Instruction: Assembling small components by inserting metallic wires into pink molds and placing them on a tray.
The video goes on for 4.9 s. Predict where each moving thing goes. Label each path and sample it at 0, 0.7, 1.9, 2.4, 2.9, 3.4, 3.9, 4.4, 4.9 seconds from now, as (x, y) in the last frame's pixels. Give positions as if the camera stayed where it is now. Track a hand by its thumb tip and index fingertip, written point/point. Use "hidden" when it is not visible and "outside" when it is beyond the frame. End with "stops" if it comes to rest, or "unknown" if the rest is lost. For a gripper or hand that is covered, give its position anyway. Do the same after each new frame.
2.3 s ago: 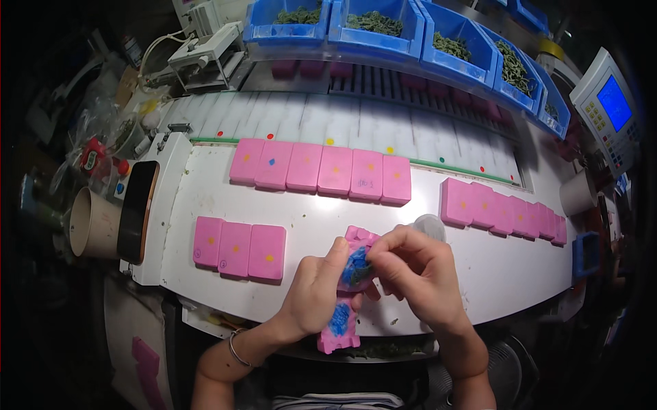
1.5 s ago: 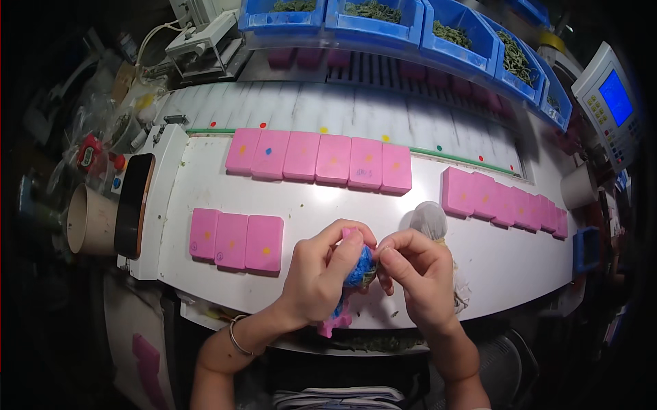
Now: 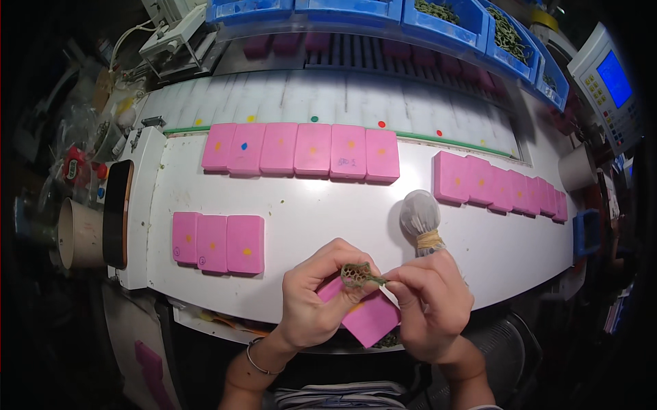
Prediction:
pink rubber mold with blue cavity: (364, 313) (329, 316) (357, 273) (342, 277) (342, 266) (365, 308) (200, 175) (174, 81) (191, 47)
pink rubber mold with yellow cavity: (245, 244) (245, 244) (245, 244) (245, 244) (245, 244) (245, 244) (245, 244) (246, 248) (339, 252)
tied white cloth powder bag: (422, 220) (422, 220) (392, 235) (428, 246) (355, 282) (403, 259) stops
green wax ring pattern: (356, 275) (348, 250) hidden hidden hidden hidden hidden hidden hidden
left hand: (373, 284)/(374, 269) (353, 267)/(353, 259) (326, 212)/(364, 255) (303, 219)/(353, 229) (320, 236)/(357, 233) (341, 284)/(376, 226) (211, 146)/(242, 153) (184, 79)/(169, 84) (333, 240)/(353, 251)
right hand: (384, 281)/(392, 274) (376, 242)/(371, 250) (404, 290)/(400, 239) (422, 293)/(436, 249) (397, 326)/(379, 289) (377, 297)/(388, 250) (291, 283)/(300, 210) (261, 272)/(251, 209) (328, 298)/(356, 226)

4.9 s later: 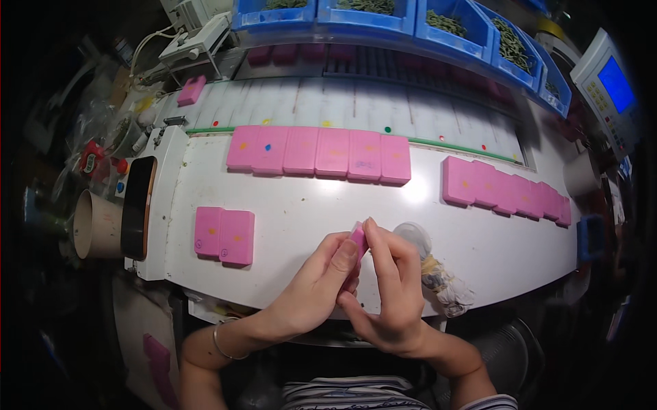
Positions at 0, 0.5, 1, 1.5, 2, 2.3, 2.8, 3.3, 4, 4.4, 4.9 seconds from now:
pink rubber mold with yellow cavity: (356, 244) (373, 258) (375, 258) (351, 271) (353, 274) (356, 271) (345, 299) (375, 320) (374, 317) (369, 316) (358, 289)
green wax ring pattern: hidden hidden hidden (352, 257) (356, 284) (360, 282) (396, 262) (362, 282) (365, 281) (360, 275) (353, 220)
left hand: (352, 233)/(368, 246) (355, 235)/(387, 258) (356, 241)/(385, 267) (324, 226)/(374, 251) (341, 254)/(361, 281) (346, 250)/(363, 284) (341, 246)/(378, 274) (380, 294)/(383, 282) (381, 292)/(386, 284) (376, 284)/(379, 277) (365, 243)/(371, 237)
right hand: (343, 289)/(373, 219) (369, 294)/(387, 236) (391, 268)/(397, 242) (366, 294)/(364, 272) (364, 259)/(367, 263) (375, 260)/(374, 268) (422, 252)/(405, 244) (383, 294)/(388, 268) (391, 290)/(395, 285) (386, 267)/(389, 298) (356, 164)/(364, 179)

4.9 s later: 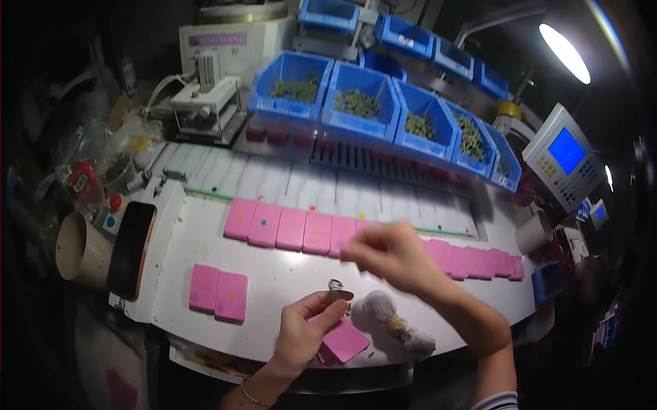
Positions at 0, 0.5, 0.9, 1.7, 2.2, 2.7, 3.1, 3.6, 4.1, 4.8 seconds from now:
pink rubber mold with yellow cavity: (342, 339) (308, 342) (288, 346) (337, 324) (350, 320) (351, 317) (332, 305) (340, 294) (336, 303) (366, 314)
tied white cloth powder bag: (384, 313) (384, 313) (384, 313) (384, 313) (354, 303) (364, 299) (378, 311) (346, 327) (370, 311) (395, 295)
left hand: (346, 304)/(349, 300) (275, 294)/(320, 307) (249, 300)/(296, 310) (310, 286)/(352, 303) (326, 284)/(351, 312) (326, 284)/(354, 316) (302, 279)/(338, 298) (312, 284)/(343, 288) (297, 275)/(330, 279) (352, 325)/(347, 303)
right hand: (345, 245)/(348, 256) (309, 276)/(308, 263) (321, 281)/(322, 272) (386, 320)/(381, 282) (374, 337)/(364, 301) (378, 337)/(374, 296) (399, 348)/(397, 304) (382, 363)/(371, 330) (398, 351)/(383, 310) (362, 328)/(368, 308)

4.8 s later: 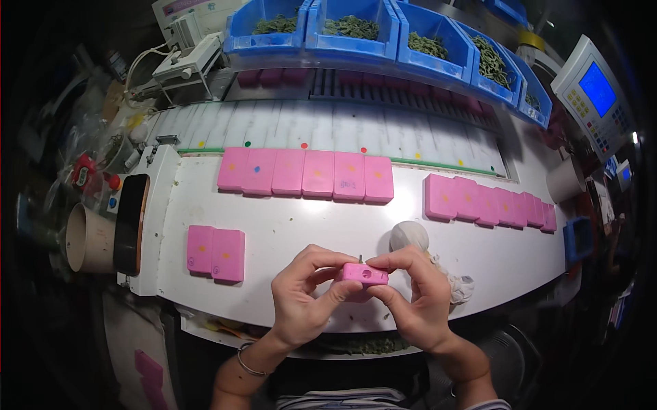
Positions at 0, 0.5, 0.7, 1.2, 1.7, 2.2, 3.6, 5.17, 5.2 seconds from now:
pink rubber mold with yellow cavity: (362, 277) (223, 147) (185, 98) (173, 114) (173, 114) hidden hidden hidden hidden
pink rubber mold with blue cavity: (228, 254) (228, 254) (228, 254) (228, 257) (348, 289) (355, 308) (368, 332) (341, 280) (336, 277)
left hand: (357, 285)/(352, 258) (228, 149)/(241, 164) (196, 101)/(185, 109) (239, 158)/(223, 144) (334, 273)/(367, 273) (336, 265)/(377, 287) (374, 306)/(373, 284) (301, 217)/(347, 231) (289, 217)/(340, 227)
right hand: (371, 288)/(376, 264) (329, 247)/(331, 213) (320, 249)/(315, 235) (246, 284)/(235, 225) (340, 319)/(362, 274) (377, 303)/(373, 285) (387, 294)/(385, 272) (374, 105)/(360, 126) (358, 180)/(347, 192)

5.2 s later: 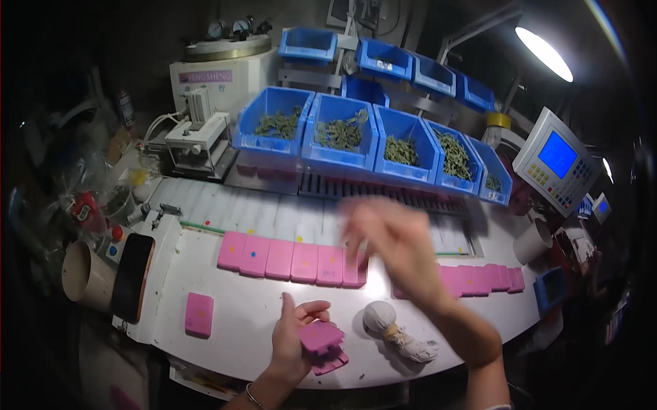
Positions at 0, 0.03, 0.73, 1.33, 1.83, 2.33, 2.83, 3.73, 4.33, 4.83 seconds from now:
pink rubber mold with blue cavity: (323, 345) (318, 343) (338, 349) (333, 349) (322, 340) (320, 330) (329, 334) (204, 195) (178, 186) (188, 189)
pink rubber mold with blue cavity: (198, 314) (198, 314) (198, 314) (198, 314) (198, 314) (198, 314) (198, 314) (198, 314) (198, 313) (308, 330)
tied white cloth powder bag: (384, 322) (384, 322) (346, 331) (340, 330) (359, 335) (328, 356) (380, 327) (386, 327) stops
left hand: (291, 296)/(328, 308) (280, 295)/(322, 304) (311, 307)/(347, 331) (304, 310)/(340, 331) (299, 312)/(332, 318) (291, 317)/(322, 314) (296, 313)/(334, 319) (211, 191)/(205, 202) (209, 191)/(200, 189) (305, 328)/(322, 337)
right hand: (353, 224)/(342, 236) (339, 274)/(331, 281) (379, 353)/(369, 326) (361, 360)/(347, 330) (373, 364)/(378, 323) (359, 386)/(350, 345) (396, 357)/(393, 318) (326, 347)/(325, 331) (213, 336)/(208, 285) (303, 361)/(312, 317)

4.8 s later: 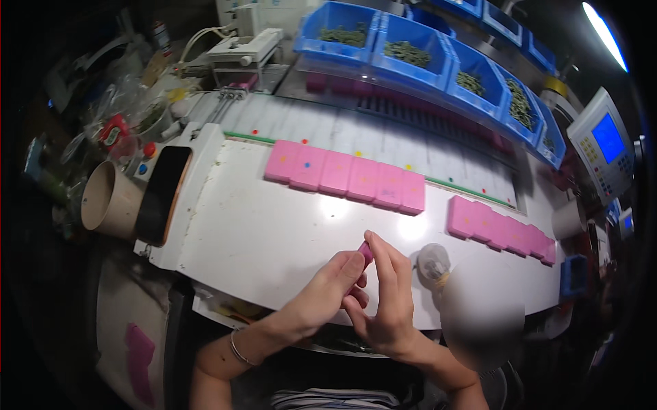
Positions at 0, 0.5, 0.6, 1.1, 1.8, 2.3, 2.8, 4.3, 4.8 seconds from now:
pink rubber mold with blue cavity: (364, 254) (370, 275) (373, 276) (370, 293) (364, 289) (376, 310) (381, 311) (374, 277) (386, 276)
green wax ring pattern: hidden (365, 256) (371, 259) (375, 279) (371, 276) (375, 278) (379, 278) hidden hidden
left hand: (361, 252)/(373, 267) (350, 235)/(388, 253) (353, 235)/(391, 259) (365, 245)/(386, 284) (362, 240)/(385, 279) (385, 290)/(388, 277) (391, 292)/(391, 286) (346, 227)/(387, 248) (373, 236)/(398, 268)
right hand: (349, 292)/(376, 237) (366, 334)/(371, 322) (366, 326)/(369, 312) (399, 261)/(395, 257) (384, 267)/(383, 269) (400, 285)/(400, 264) (398, 293)/(406, 281) (402, 262)/(387, 244) (435, 297)/(450, 258)

